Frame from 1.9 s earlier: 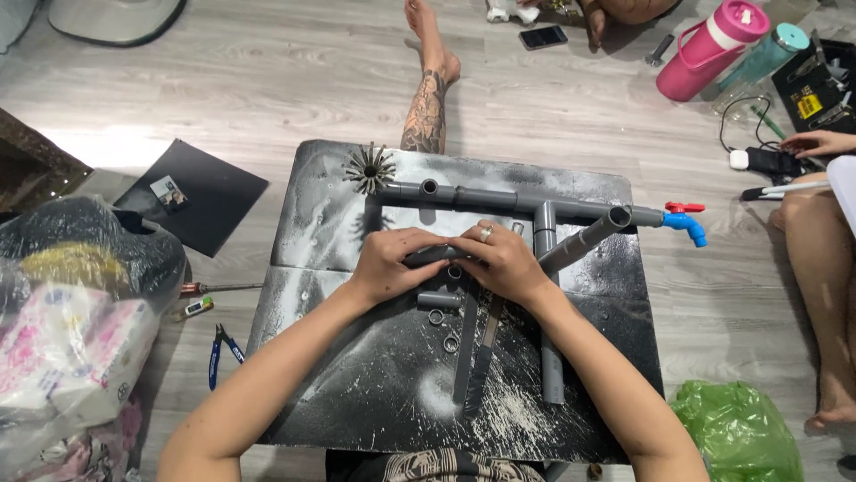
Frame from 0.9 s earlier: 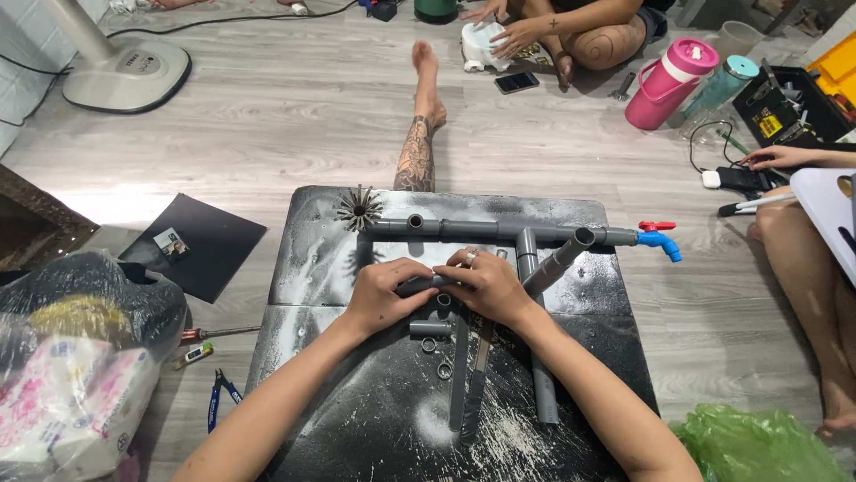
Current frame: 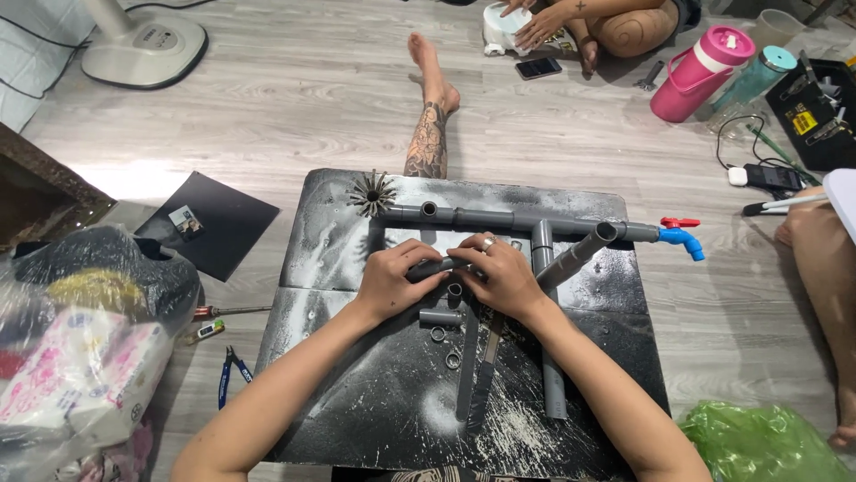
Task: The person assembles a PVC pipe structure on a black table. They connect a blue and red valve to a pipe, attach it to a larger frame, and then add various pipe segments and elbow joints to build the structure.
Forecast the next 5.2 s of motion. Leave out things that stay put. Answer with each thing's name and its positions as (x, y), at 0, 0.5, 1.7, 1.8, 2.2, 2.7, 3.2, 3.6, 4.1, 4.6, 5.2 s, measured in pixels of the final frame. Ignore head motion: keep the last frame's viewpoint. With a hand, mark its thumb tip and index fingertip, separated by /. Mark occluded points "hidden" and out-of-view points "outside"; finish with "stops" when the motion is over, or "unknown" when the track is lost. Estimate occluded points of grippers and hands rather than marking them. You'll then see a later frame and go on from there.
gray PVC tee fitting: (423, 270) (427, 264) (423, 257) (421, 262) (414, 263) (420, 261) (426, 254) (434, 259) stops
left hand: (441, 273)/(438, 261) (441, 270)/(431, 240) (432, 254)/(426, 239) (437, 261)/(432, 242) (439, 270)/(433, 248) (432, 273)/(437, 248) (410, 245)/(408, 236) (417, 252)/(413, 242) (414, 251)/(409, 248) stops
right hand: (457, 269)/(453, 255) (467, 260)/(461, 249) (468, 265)/(461, 249) (467, 267)/(459, 251) (458, 267)/(454, 255) (458, 267)/(455, 254) (460, 263)/(461, 251) (477, 265)/(465, 252) stops

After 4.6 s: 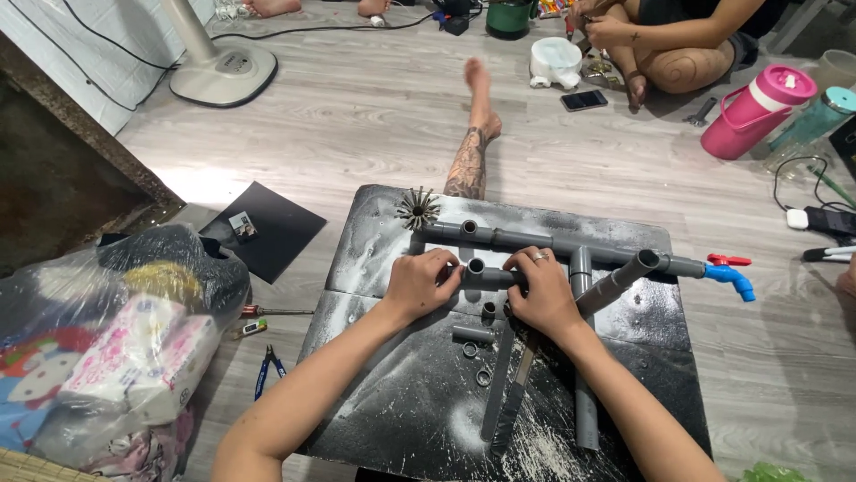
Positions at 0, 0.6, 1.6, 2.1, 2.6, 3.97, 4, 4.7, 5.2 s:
left hand: (461, 266)/(455, 265) (460, 265)/(455, 267) (463, 268)/(458, 269) (461, 268)/(456, 270) (460, 268)/(456, 268) (470, 119)/(440, 61) (471, 119)/(440, 61) (463, 163)/(450, 67) (475, 180)/(477, 93)

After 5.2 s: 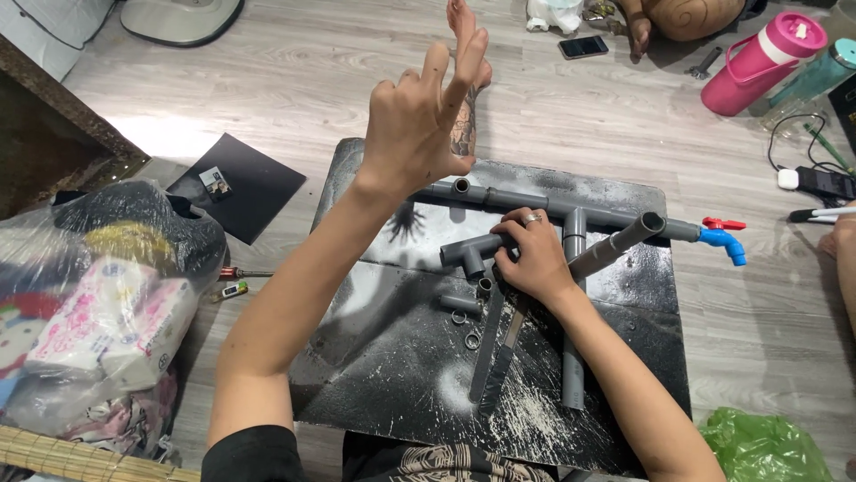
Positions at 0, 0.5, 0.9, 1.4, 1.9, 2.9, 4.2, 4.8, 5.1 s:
left hand: (471, 136)/(479, 30) (472, 139)/(480, 37) (472, 134)/(471, 34) (452, 269)/(462, 218) (449, 266)/(456, 228) (453, 266)/(452, 241) stops
right hand: (502, 251)/(497, 234) (503, 251)/(498, 234) (505, 250)/(500, 233) (454, 304)/(463, 304) (456, 185)/(468, 141) (497, 283)/(505, 283) (491, 295)/(485, 285) stops

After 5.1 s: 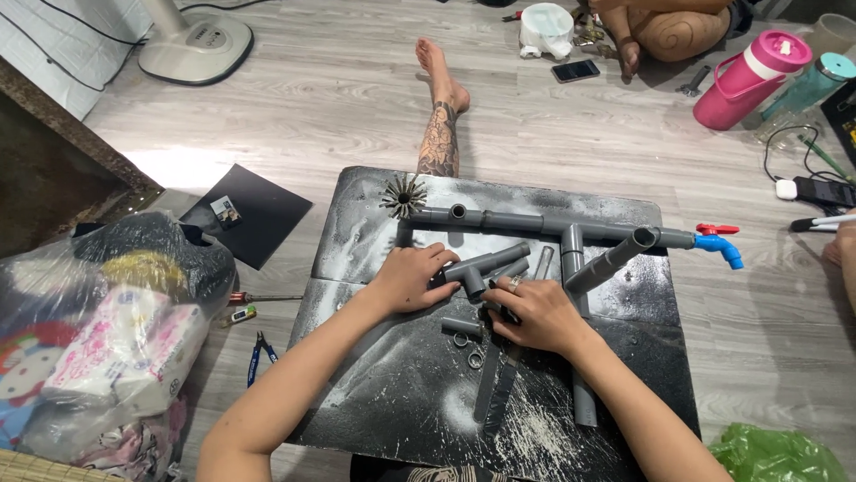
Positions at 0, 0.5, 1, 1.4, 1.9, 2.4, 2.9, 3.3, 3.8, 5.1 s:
gray PVC tee fitting: (465, 273) (467, 275) (452, 257) (443, 256) (461, 261) (473, 280) (472, 279) (471, 280) (472, 277) (471, 272)
longer gray PVC pipe segment: (508, 254) (509, 256) (497, 243) (487, 248) (443, 212) (456, 233) stops
short gray PVC pipe segment: (490, 304) (497, 296) (517, 269) (513, 274) (513, 280) (517, 278) (514, 283) (515, 285) (509, 284) (508, 290)
left hand: (455, 282)/(453, 262) (455, 284)/(454, 262) (447, 266)/(450, 243) (439, 260)/(437, 239) (461, 278)/(463, 253) (474, 303)/(481, 268) (470, 301)/(482, 266) (470, 300)/(482, 266) (470, 298)/(481, 264) (473, 292)/(483, 261)
right hand: (494, 309)/(491, 298) (496, 295)/(512, 300) (512, 273)/(519, 283) (511, 280)/(516, 285) (508, 283)/(514, 285) (509, 279)/(516, 285) (508, 283)/(520, 292) (506, 287)/(521, 296) (505, 289)/(515, 296) (499, 293)/(519, 299)

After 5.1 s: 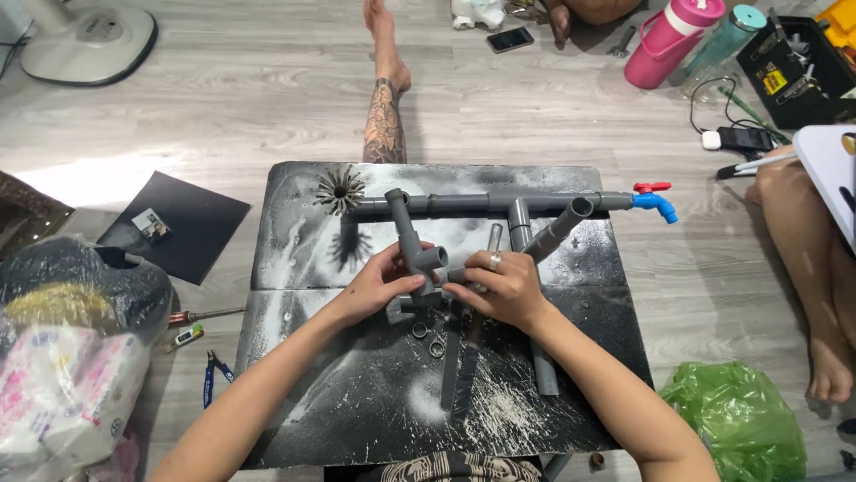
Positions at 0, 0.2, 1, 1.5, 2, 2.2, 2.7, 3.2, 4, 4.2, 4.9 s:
gray PVC tee fitting: (421, 260) (423, 259) (422, 259) (423, 261) (423, 260) (424, 259) (419, 260) (413, 264) (421, 275) stops
longer gray PVC pipe segment: (401, 216) (401, 216) (402, 215) (402, 217) (403, 215) (402, 214) (371, 241) (359, 253) (366, 257) (364, 259) (363, 263)
short gray PVC pipe segment: (459, 274) (458, 270) (456, 272) (456, 276) (455, 276) (455, 277) (457, 288) (458, 287) (457, 294) stops
left hand: (425, 280)/(432, 247) (425, 282)/(431, 248) (426, 280)/(432, 248) (426, 280)/(432, 249) (426, 280)/(433, 248) (427, 280)/(433, 248) (441, 285)/(427, 253) (444, 295)/(433, 259) (446, 306)/(437, 274) stops
right hand: (450, 278)/(470, 282) (454, 278)/(466, 282) (454, 278)/(462, 284) (454, 280)/(462, 285) (453, 281)/(461, 286) (452, 283)/(462, 288) (456, 294)/(460, 294) (458, 291)/(459, 292) (453, 291)/(466, 306) stops

